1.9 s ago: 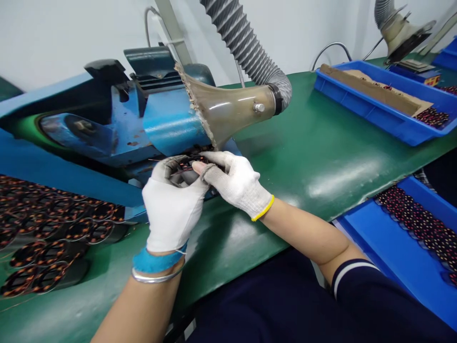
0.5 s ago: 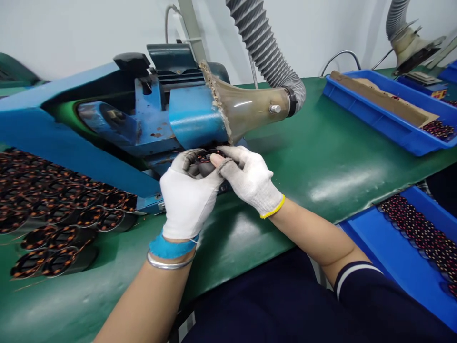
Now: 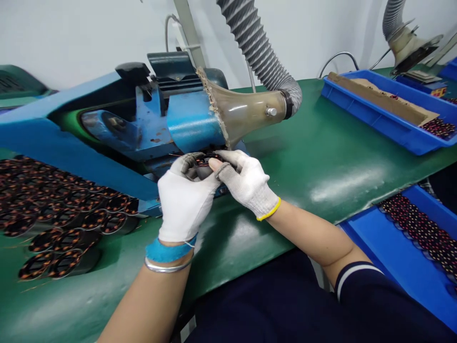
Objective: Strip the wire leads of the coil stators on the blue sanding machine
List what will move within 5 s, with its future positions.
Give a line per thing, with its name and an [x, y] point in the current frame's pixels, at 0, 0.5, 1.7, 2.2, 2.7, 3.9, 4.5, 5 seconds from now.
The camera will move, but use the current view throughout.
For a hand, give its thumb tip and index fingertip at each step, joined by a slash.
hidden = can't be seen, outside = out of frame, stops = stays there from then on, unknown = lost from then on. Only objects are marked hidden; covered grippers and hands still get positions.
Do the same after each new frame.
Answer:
black stator with copper coils: [204, 166] [203, 175] hidden hidden hidden hidden hidden hidden
black stator with copper coils: [36, 267] [36, 267] [29, 267] [41, 281] [206, 212] [213, 173] [208, 186] [204, 171]
left hand: [224, 160]/[207, 156] [219, 177]/[202, 164] [83, 253]/[54, 248] [90, 270]/[58, 257] [207, 222]/[205, 197] [223, 179]/[211, 161] [223, 185]/[203, 175] [216, 171]/[190, 165]
right hand: [186, 165]/[199, 157] [190, 183]/[200, 162] [198, 218]/[186, 212] [178, 240]/[174, 226] [206, 148]/[218, 166] [192, 186]/[204, 161] [198, 179]/[211, 163] [181, 192]/[191, 159]

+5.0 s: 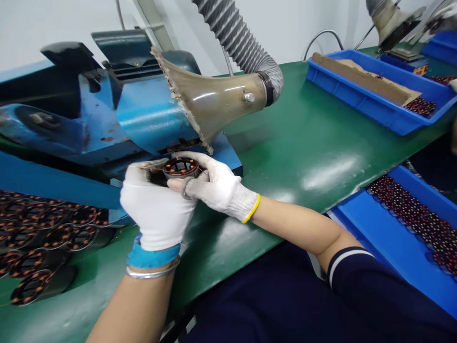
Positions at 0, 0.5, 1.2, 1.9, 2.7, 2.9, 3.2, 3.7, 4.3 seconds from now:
black stator with copper coils: [181, 171] [189, 166] [171, 187] [180, 192] [187, 177] [182, 169] [179, 166] [181, 164] [184, 167]
left hand: [197, 169]/[167, 165] [202, 164]/[174, 160] [196, 183]/[164, 165] [204, 185]/[171, 177] [204, 179]/[180, 164] [197, 168]/[179, 156] [196, 164]/[176, 153] [205, 165]/[184, 153] [200, 169]/[182, 155]
right hand: [155, 197]/[166, 159] [164, 186]/[171, 155] [191, 180]/[174, 172] [182, 140]/[208, 148] [162, 190]/[181, 172] [152, 176]/[175, 166] [148, 167]/[171, 162] [160, 168]/[174, 156] [164, 174]/[178, 155]

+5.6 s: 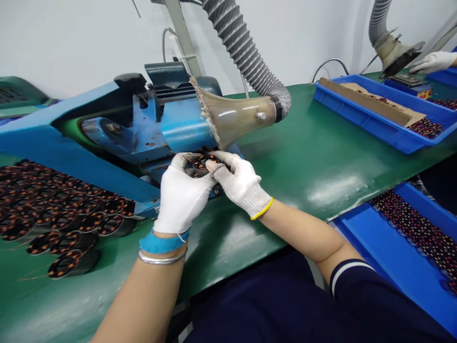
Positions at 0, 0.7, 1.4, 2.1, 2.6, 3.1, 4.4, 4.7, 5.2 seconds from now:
black stator with copper coils: [205, 165] [112, 314] hidden hidden hidden hidden hidden hidden hidden
black stator with copper coils: [73, 264] [73, 264] [147, 211] [199, 173] [196, 183] [205, 195] [191, 187] [200, 191] [194, 187]
left hand: [221, 165]/[205, 159] [118, 305]/[96, 301] unknown
right hand: [189, 164]/[199, 156] [182, 229]/[176, 210] [179, 244]/[174, 228] [178, 189]/[196, 165] [178, 193]/[193, 172] [207, 146]/[216, 163] [198, 205]/[188, 175] [201, 164]/[213, 171] [214, 193]/[185, 162]

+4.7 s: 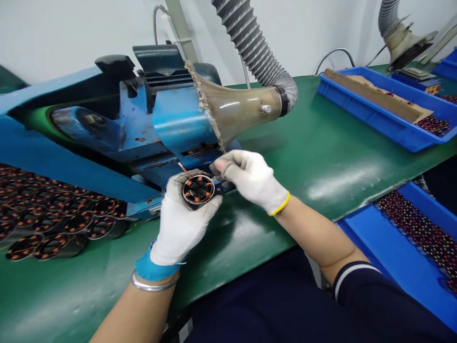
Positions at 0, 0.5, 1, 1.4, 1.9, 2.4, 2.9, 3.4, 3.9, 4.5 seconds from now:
black stator with copper coils: [199, 191] [192, 186] [181, 186] [201, 192] [192, 188] [196, 175] [197, 169] [197, 167] [201, 187] [197, 191]
left hand: [218, 192]/[196, 174] [208, 192]/[184, 169] [199, 189]/[172, 169] [214, 188]/[189, 180] [213, 187]/[182, 174] [212, 172]/[193, 163] [211, 167]/[191, 161] [213, 164]/[191, 162] [220, 181]/[190, 171] [216, 187]/[189, 178]
right hand: [200, 162]/[213, 169] [214, 193]/[182, 159] [206, 187]/[208, 184] [202, 157]/[218, 158] [181, 206]/[197, 176] [176, 180]/[198, 167] [179, 169]/[195, 161] [179, 170]/[197, 160] [185, 179]/[197, 173] [204, 171]/[216, 172]

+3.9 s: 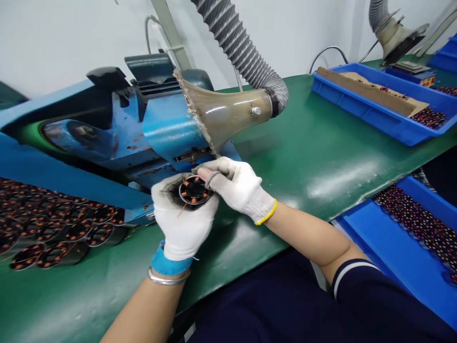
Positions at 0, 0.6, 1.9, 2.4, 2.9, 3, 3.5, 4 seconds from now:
black stator with copper coils: [195, 191] [191, 194] [194, 186] [188, 172] [182, 171] [182, 171] [183, 169] [176, 215]
left hand: [214, 184]/[184, 175] [210, 190]/[184, 182] [207, 189]/[187, 175] [201, 173]/[186, 163] [197, 168]/[179, 163] [197, 168]/[178, 163] [198, 164]/[176, 165] [196, 206]/[162, 207]
right hand: [178, 183]/[190, 177] [196, 174]/[209, 175] [167, 207]/[187, 179] [166, 179]/[183, 167] unknown

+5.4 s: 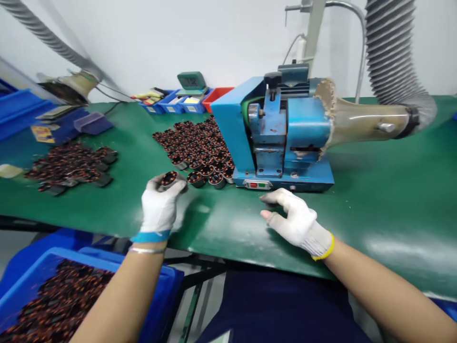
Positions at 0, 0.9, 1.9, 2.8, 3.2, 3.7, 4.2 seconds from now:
black stator with copper coils: hidden [272, 174] [290, 160] [277, 178] [273, 177] [280, 172] [282, 162]
right hand: [259, 213]/[257, 204] [280, 172]/[291, 165] [280, 168]/[288, 158] [282, 173]/[292, 168] [289, 182]/[292, 178] [275, 181]/[287, 168] [280, 173]/[281, 157]

